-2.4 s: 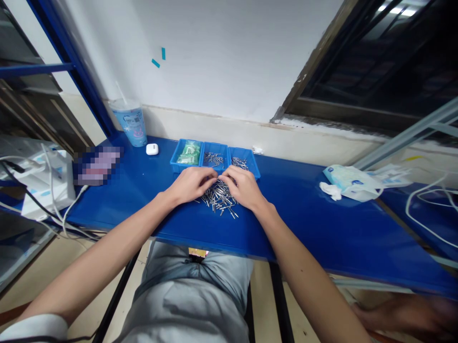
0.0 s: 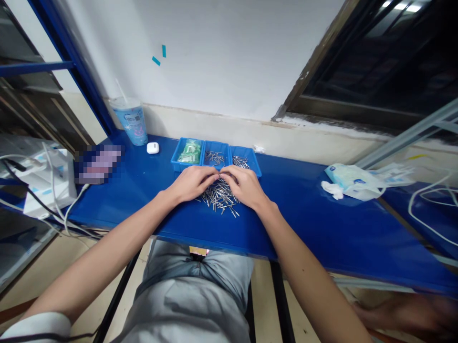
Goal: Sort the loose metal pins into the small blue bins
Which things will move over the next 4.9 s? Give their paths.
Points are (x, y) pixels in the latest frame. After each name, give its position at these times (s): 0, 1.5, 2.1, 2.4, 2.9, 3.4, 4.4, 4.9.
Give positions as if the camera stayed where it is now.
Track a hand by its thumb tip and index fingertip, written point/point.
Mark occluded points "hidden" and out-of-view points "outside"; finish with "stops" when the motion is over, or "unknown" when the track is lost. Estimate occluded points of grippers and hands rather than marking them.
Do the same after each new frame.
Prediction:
thin metal pin: (219, 173) (219, 175) (254, 150) hidden hidden hidden hidden hidden
left hand: (219, 176)/(218, 181) (218, 176)/(217, 179) (208, 168)/(209, 168) (207, 181)/(213, 181) (210, 183)/(209, 185) (210, 183)/(210, 183) stops
right hand: (222, 175)/(218, 178) (224, 173)/(220, 178) (251, 157)/(251, 153) (242, 161)/(239, 161) (238, 163)/(235, 166) (234, 165)/(232, 168) (216, 184)/(215, 184) (216, 181)/(215, 186)

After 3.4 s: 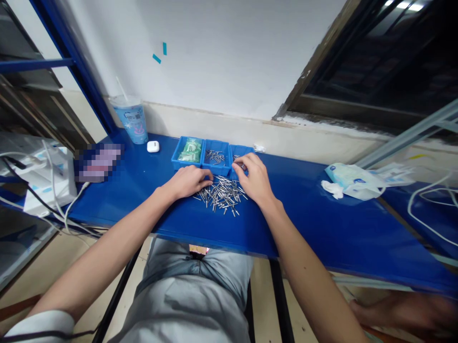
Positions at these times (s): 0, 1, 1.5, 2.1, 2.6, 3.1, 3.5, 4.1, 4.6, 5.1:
thin metal pin: hidden (217, 180) (218, 176) (220, 172) stops
left hand: (211, 181)/(211, 182) (214, 177)/(213, 178) (212, 179)/(212, 179) (222, 176)/(218, 178) (218, 171)/(218, 173) (219, 172)/(214, 178) (219, 173)/(216, 177) stops
right hand: (234, 164)/(232, 166) (216, 183)/(216, 183) (217, 180)/(216, 185) (224, 170)/(219, 173) (223, 170)/(218, 172) (224, 170)/(221, 174) (225, 169)/(222, 173) (228, 168)/(225, 175) (224, 170)/(222, 176) (223, 172)/(220, 175)

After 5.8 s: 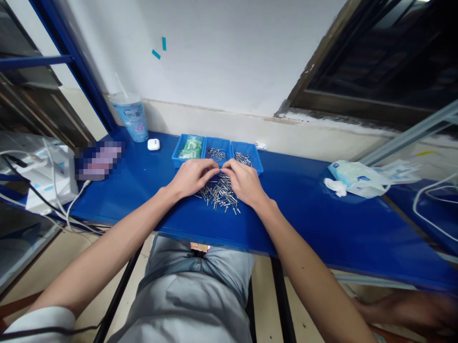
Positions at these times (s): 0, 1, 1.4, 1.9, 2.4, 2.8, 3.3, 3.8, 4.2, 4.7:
right hand: (224, 169)/(222, 172) (226, 167)/(223, 171) (226, 168)/(223, 171) (225, 168)/(222, 171) (226, 167)/(223, 171) (229, 165)/(227, 171) (227, 167)/(228, 172) (226, 168)/(225, 173) (226, 167)/(225, 173) (224, 166)/(235, 180)

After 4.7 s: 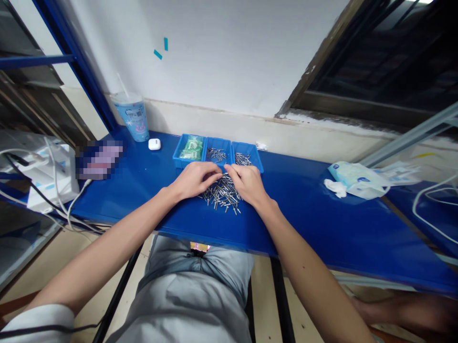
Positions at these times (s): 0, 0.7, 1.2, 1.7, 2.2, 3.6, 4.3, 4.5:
right hand: (224, 166)/(236, 181) (224, 169)/(233, 181) (224, 170)/(225, 176) (225, 169)/(225, 177) (226, 170)/(221, 174) stops

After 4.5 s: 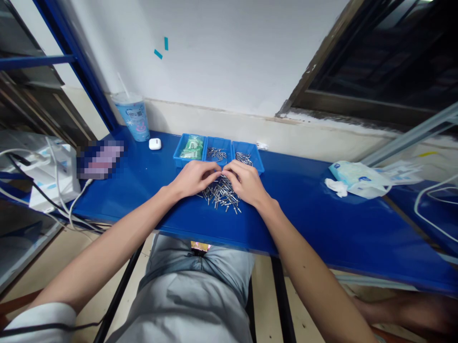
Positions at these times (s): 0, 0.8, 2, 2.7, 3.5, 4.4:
right hand: (223, 171)/(222, 177) (224, 171)/(222, 177) (223, 171)/(222, 177) (224, 171)/(223, 177) (224, 171)/(223, 177) (222, 169)/(232, 183)

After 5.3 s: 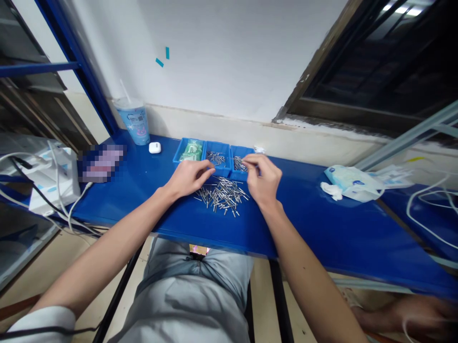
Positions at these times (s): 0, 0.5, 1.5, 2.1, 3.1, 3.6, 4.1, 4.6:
thin metal pin: (241, 160) (273, 149) hidden hidden hidden hidden hidden hidden
thin metal pin: hidden hidden (218, 175) (221, 173) (220, 174) (220, 174) (223, 168) (259, 145)
left hand: (214, 171)/(214, 174) (211, 184)/(210, 184) (216, 176)/(215, 176) (219, 175)/(218, 180) (219, 175)/(218, 178) (219, 175)/(219, 178) (218, 171)/(217, 174) (214, 181)/(214, 182)
right hand: (246, 160)/(239, 165) (278, 156)/(276, 153) (220, 176)/(219, 176) (223, 175)/(221, 174) (222, 175)/(220, 174) (221, 175)/(220, 176) (230, 168)/(225, 172) (264, 154)/(264, 148)

